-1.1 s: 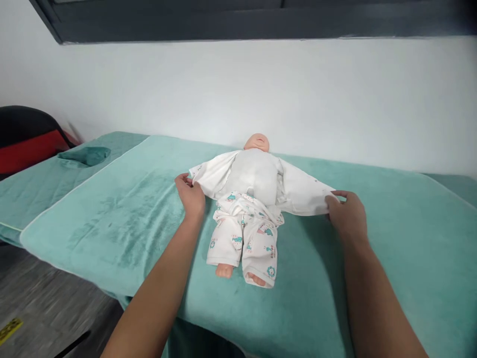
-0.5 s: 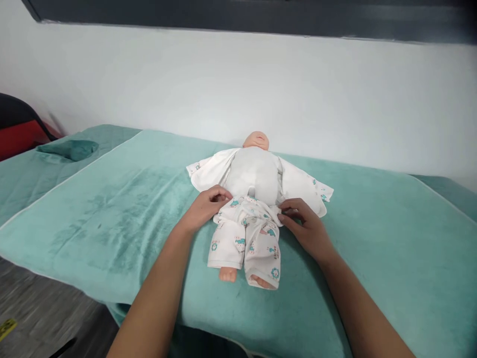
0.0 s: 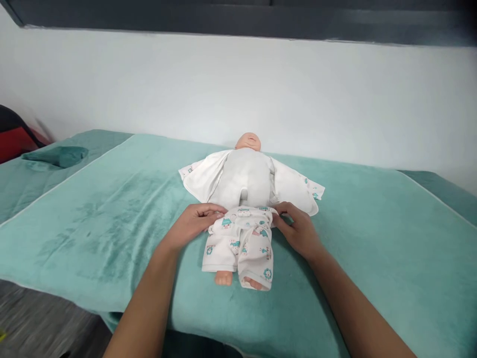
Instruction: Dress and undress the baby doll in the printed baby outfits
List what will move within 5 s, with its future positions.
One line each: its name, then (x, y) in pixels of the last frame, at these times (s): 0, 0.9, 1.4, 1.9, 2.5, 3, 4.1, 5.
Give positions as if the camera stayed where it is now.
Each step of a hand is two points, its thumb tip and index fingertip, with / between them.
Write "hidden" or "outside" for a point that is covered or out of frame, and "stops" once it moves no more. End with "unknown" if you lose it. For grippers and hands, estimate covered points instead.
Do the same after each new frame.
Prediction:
printed baby pants: (241, 243) (240, 224) (240, 230) (238, 225) (240, 228) (239, 225) (242, 221) (241, 219)
left hand: (224, 214)/(226, 217) (225, 160)/(222, 165) unknown
right hand: (272, 216)/(275, 219) (267, 167)/(266, 171) (265, 178)/(264, 182) (261, 180)/(258, 175) (267, 177)/(264, 175) (268, 167)/(264, 165) (258, 158)/(260, 160) (266, 162)/(266, 157)

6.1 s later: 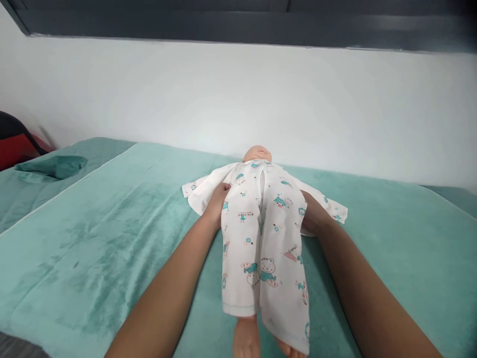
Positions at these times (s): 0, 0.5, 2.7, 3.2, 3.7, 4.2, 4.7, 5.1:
left hand: (238, 192)/(236, 195) (245, 201)/(246, 196) (243, 188)/(241, 190) (247, 187)/(247, 186) (248, 193)/(248, 184) (231, 218)/(228, 203) (243, 327)/(247, 294) (243, 326)/(250, 313)

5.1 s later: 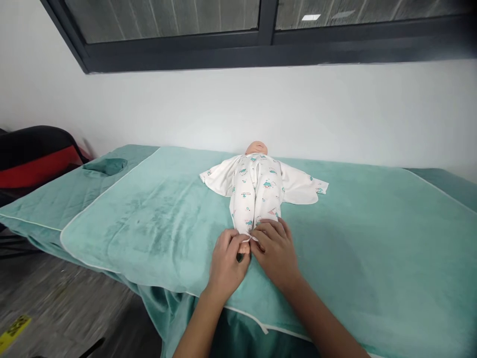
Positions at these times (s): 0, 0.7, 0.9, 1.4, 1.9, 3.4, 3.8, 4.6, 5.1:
printed baby pants: (256, 197) (258, 200) (256, 200) (258, 202) (257, 208) stops
printed baby shirt: (293, 184) (293, 184) (293, 184) (293, 184) (293, 184) (293, 184) (295, 188) (255, 185) (256, 184)
left hand: (245, 248)/(249, 239) (250, 252)/(249, 236) (261, 252)/(259, 236) (266, 249)/(268, 251) (225, 216)/(230, 211) (228, 206)/(234, 207) (213, 187)/(210, 189) (242, 157)/(244, 159) (248, 151)/(251, 151)
right hand: (253, 239)/(251, 239) (267, 252)/(272, 246) (272, 253)/(271, 255) (285, 259)/(284, 261) (287, 229)/(286, 233) (298, 220)/(287, 218) (309, 196)/(316, 199) (256, 157)/(265, 163) (263, 154)/(263, 159)

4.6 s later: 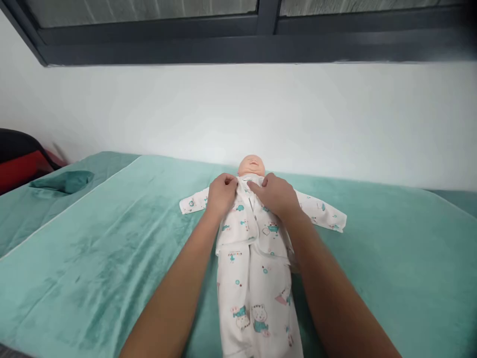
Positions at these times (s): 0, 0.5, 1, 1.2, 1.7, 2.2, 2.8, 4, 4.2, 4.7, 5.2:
left hand: (236, 182)/(238, 185) (244, 173)/(248, 173) (257, 177)/(259, 180) (255, 176)/(256, 180) (251, 172)/(254, 175) (255, 172)/(256, 174) (258, 175)/(256, 169) (247, 180)/(254, 176) (248, 180)/(254, 175) (251, 188)/(254, 193) (257, 192)/(256, 193)
right hand: (254, 182)/(266, 189) (263, 178)/(263, 184) (259, 180)/(266, 188) (256, 179)/(267, 189) (262, 176)/(266, 181) (259, 176)/(257, 175) (253, 184)/(255, 176) (259, 178)/(257, 181) (259, 181)/(253, 183) (252, 195)/(261, 195) (262, 200)/(260, 194)

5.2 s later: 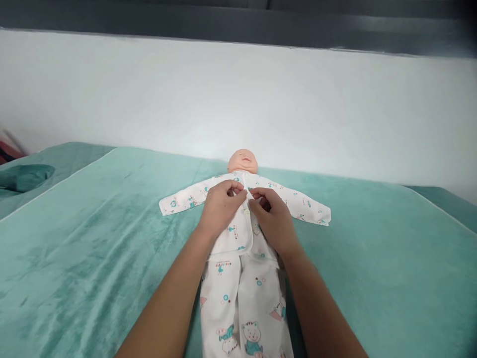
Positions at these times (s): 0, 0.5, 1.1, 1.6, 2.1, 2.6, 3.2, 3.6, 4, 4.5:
left hand: (246, 192)/(245, 193) (245, 190)/(246, 193) (246, 191)/(245, 196) (246, 192)/(239, 199) (245, 191)/(248, 193) (243, 191)/(243, 186) (243, 187)/(237, 202) (250, 212)/(240, 218) (242, 207)/(237, 214) (253, 212)/(242, 223)
right hand: (252, 201)/(250, 194) (249, 195)/(248, 193) (246, 196)/(247, 197) (248, 197)/(248, 199) (249, 196)/(249, 196) (250, 194)/(250, 194) (250, 196)/(253, 201) (251, 217)/(253, 220) (250, 218)/(254, 227) (250, 209)/(253, 220)

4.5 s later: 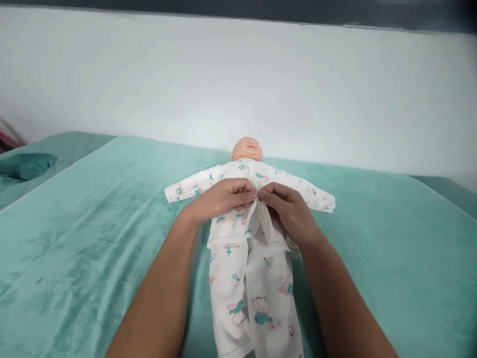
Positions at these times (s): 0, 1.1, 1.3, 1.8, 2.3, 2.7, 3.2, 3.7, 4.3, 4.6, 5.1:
left hand: (262, 194)/(250, 206) (266, 194)/(249, 206) (266, 194)/(249, 205) (263, 194)/(247, 206) (257, 199)/(250, 207) (260, 198)/(250, 206) (240, 181)/(245, 183) (239, 183)/(252, 191) (240, 182)/(252, 188) (241, 181)/(252, 188) (259, 181)/(253, 190)
right hand: (258, 192)/(261, 204) (261, 191)/(263, 202) (259, 193)/(262, 203) (261, 197)/(261, 197) (255, 206)/(262, 199) (257, 203)/(261, 198) (275, 185)/(275, 187) (256, 197)/(267, 222) (268, 186)/(261, 188) (265, 190)/(256, 188) (269, 192)/(259, 192)

